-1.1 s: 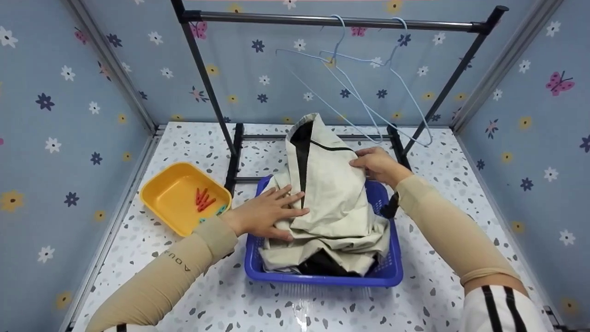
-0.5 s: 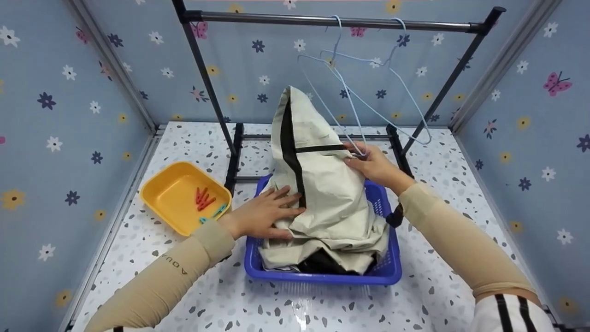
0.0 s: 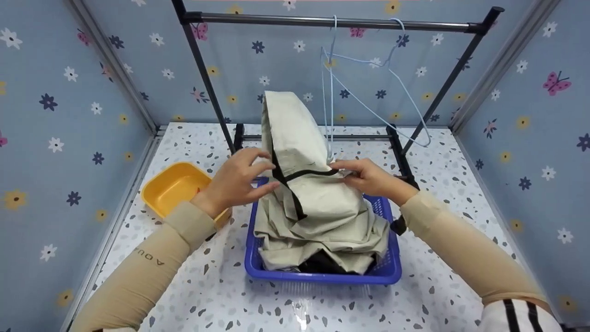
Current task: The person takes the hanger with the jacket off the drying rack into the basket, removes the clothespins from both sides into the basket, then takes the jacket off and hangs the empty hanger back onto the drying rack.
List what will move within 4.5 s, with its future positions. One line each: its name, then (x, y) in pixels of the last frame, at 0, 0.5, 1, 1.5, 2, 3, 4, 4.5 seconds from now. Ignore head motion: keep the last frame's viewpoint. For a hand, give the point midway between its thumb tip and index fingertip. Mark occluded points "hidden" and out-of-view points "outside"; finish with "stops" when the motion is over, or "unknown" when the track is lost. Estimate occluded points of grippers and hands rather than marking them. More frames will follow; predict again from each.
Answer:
beige jacket with black trim: (312, 194) (306, 203) (309, 208) (315, 215) (315, 222) (317, 224) (318, 210) (318, 213)
blue plastic laundry basket: (323, 236) (323, 236) (323, 236) (323, 236) (323, 236) (323, 236) (327, 220) (327, 221)
left hand: (272, 172) (280, 141) (285, 176) (292, 203) (294, 222) (304, 225) (308, 195) (306, 202)
right hand: (331, 169) (329, 195) (341, 215) (340, 211) (320, 215) (327, 224) (321, 204) (325, 213)

